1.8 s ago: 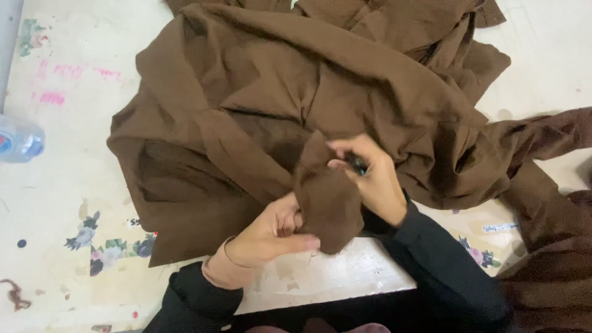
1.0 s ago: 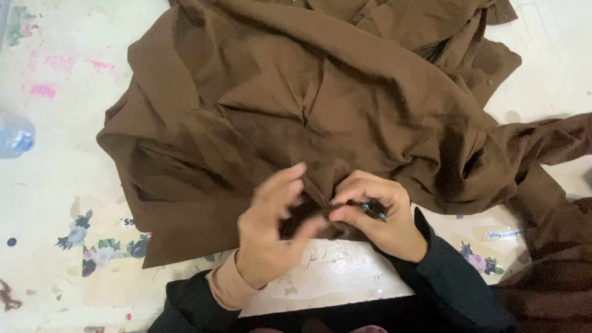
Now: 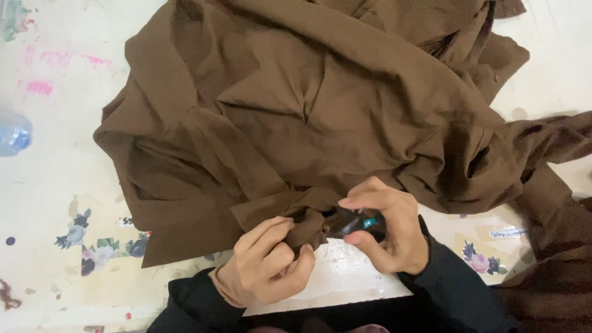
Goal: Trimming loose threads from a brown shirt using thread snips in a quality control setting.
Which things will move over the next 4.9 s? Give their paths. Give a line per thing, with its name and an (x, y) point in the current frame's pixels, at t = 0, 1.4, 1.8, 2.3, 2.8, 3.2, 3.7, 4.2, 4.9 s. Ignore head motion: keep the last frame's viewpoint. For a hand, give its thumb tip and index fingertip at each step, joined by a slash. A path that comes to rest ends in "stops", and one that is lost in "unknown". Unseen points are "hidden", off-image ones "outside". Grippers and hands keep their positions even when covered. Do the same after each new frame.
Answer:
black and teal thread snips: (359, 223) (368, 224) (387, 232) (393, 207) (371, 226) (382, 241) (399, 212) (426, 253) (363, 214)
left hand: (293, 238)/(307, 253) (306, 233)/(311, 244) (322, 213)/(310, 224) (319, 214)/(323, 217) (327, 216)/(321, 222) (318, 225)/(321, 227) (330, 232)/(339, 220) (313, 220)/(326, 219) (308, 224)/(321, 223)
right hand: (347, 236)/(346, 202) (356, 234)/(357, 204) (353, 230)/(347, 213) (361, 192)/(353, 204) (337, 214)/(330, 210) (332, 231)/(335, 213) (366, 203)/(363, 215) (385, 250)/(392, 273) (346, 228)/(345, 209)

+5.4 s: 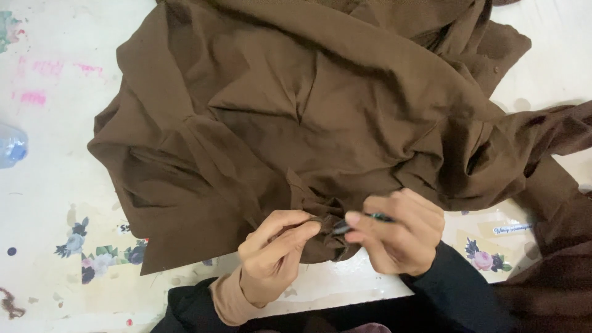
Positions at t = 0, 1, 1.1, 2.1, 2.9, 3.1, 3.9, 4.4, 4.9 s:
brown shirt: (300, 128) (299, 127) (300, 128) (300, 128) (301, 127) (301, 127) (298, 134) (290, 137) (294, 144)
black and teal thread snips: (364, 220) (360, 219) (360, 220) (367, 219) (363, 214) (359, 215) (367, 259) (359, 205) (386, 183)
left hand: (303, 228)/(316, 226) (303, 226)/(316, 227) (304, 230)/(319, 229) (305, 222)/(311, 225) (306, 221)/(313, 223) (307, 223)/(314, 224) (264, 196)/(276, 190) (290, 247)/(252, 254) (154, 213)/(140, 186)
right hand: (348, 234)/(352, 217) (336, 233)/(338, 215) (336, 236)/(338, 215) (352, 238)/(360, 192) (352, 226)/(347, 210) (347, 229)/(341, 213) (323, 253)/(335, 222) (355, 170)/(311, 170) (346, 183)/(346, 182)

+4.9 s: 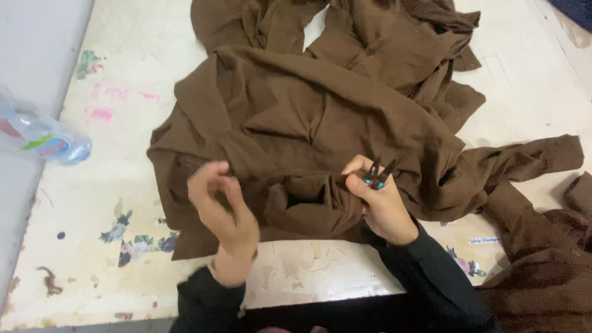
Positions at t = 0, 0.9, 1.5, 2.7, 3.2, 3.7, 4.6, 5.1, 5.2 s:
brown shirt: (313, 151) (321, 152) (328, 156) (322, 150) (322, 153) (324, 152) (327, 134) (319, 127) (321, 127)
black and teal thread snips: (376, 179) hidden hidden hidden hidden (420, 186) (395, 183) (386, 187) (374, 188)
left hand: (223, 182)/(216, 165) (310, 202)/(300, 176) (322, 218)/(329, 217) (284, 221)/(292, 214) (212, 197)/(198, 158) (307, 214)/(333, 208) (331, 167)/(332, 172) (331, 186)/(332, 201) (333, 185)/(330, 202)
right hand: (348, 177)/(347, 180) (440, 120)/(394, 112) (450, 127)/(405, 113) (443, 156)/(402, 131) (447, 161)/(410, 128) (406, 195)/(397, 173) (363, 153)/(369, 151) (344, 175)/(349, 176) (338, 174)/(339, 171)

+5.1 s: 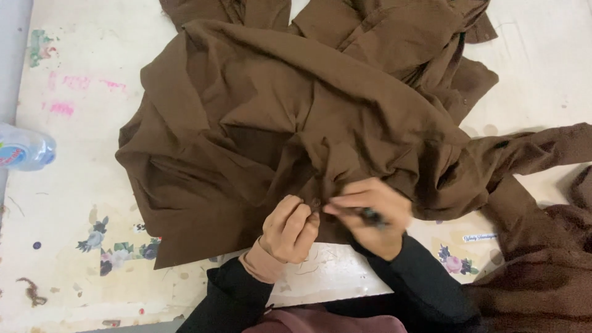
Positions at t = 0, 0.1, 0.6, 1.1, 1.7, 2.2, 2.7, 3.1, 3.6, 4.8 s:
brown shirt: (296, 137) (298, 136) (298, 137) (294, 141) (293, 143) (293, 144) (296, 146) (296, 148) (303, 152) (305, 150)
black and teal thread snips: (371, 216) (357, 215) (358, 192) (351, 194) (356, 216) (360, 213) (366, 206) (358, 212) (398, 200) (338, 226)
left hand: (310, 205)/(313, 220) (313, 204)/(310, 220) (314, 203)/(306, 203) (320, 191)/(316, 187) (163, 185)/(151, 188) (305, 213)/(301, 220) (122, 217)/(87, 229) (300, 233)/(304, 234) (308, 222)/(303, 207) (293, 224)/(311, 232)
right hand: (323, 199)/(328, 202) (317, 196)/(317, 194) (334, 183)/(337, 184) (318, 193)/(330, 183) (326, 224)/(343, 213) (327, 218)/(345, 209) (333, 204)/(351, 197) (322, 208)/(340, 200) (359, 183)/(374, 200) (342, 225)/(321, 217)

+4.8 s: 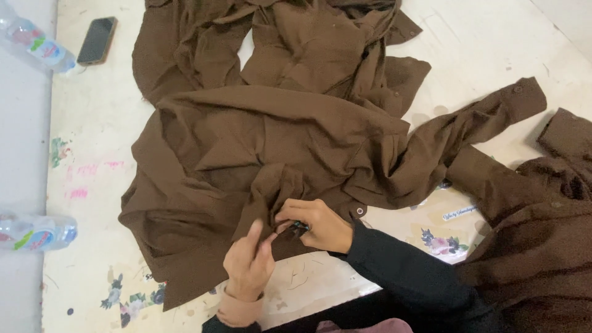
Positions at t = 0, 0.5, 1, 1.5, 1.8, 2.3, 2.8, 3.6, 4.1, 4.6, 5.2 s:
brown shirt: (259, 171) (260, 169) (263, 165) (257, 169) (255, 176) (260, 174) (268, 179) (268, 184) stops
black and teal thread snips: (299, 228) (297, 216) (295, 224) (359, 185) (378, 198) (377, 253) (404, 275) (380, 257) (381, 272) (380, 299) (380, 305)
left hand: (263, 235)/(269, 236) (269, 228)/(270, 227) (271, 225)/(271, 227) (172, 242)/(119, 267) (230, 277)/(212, 259) (342, 292)/(354, 283) (340, 268)/(339, 255) (342, 268)/(335, 254) (345, 271)/(341, 259) (343, 266)/(348, 261) (347, 277)/(347, 276)
right hand: (306, 226)/(279, 222) (276, 225)/(276, 225) (279, 227)/(278, 219) (333, 172)/(332, 172) (362, 186)/(361, 175) (369, 251)/(355, 242) (379, 265)/(377, 254) (367, 263)/(376, 253) (369, 276)/(378, 263) (361, 281)/(359, 302) (359, 297)/(365, 314)

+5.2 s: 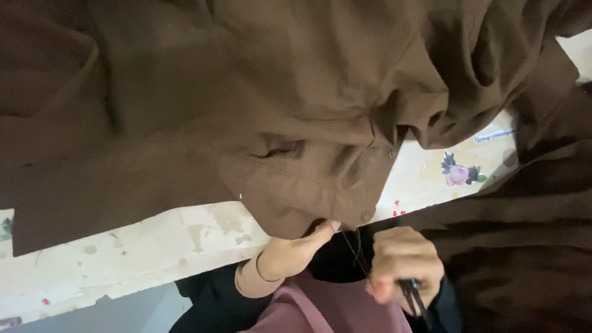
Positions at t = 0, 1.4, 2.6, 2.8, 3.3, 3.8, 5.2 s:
brown shirt: (217, 54) (219, 53) (224, 47) (215, 44) (208, 48) (213, 47) (218, 38)
black and teal thread snips: (411, 293) (379, 208) (371, 235) (339, 230) (251, 220) (269, 199) (151, 209)
left hand: (338, 221)/(337, 219) (339, 224)/(344, 216) (257, 229)/(270, 220) (208, 199)/(198, 179) (251, 223)/(240, 201) (252, 223)/(252, 222) (149, 241)/(128, 206)
right hand: (383, 284)/(374, 292) (359, 213)/(371, 203) (349, 232)/(341, 232) (306, 206)/(304, 188) (241, 193)/(210, 192) (254, 218)/(264, 188) (139, 227)/(133, 210)

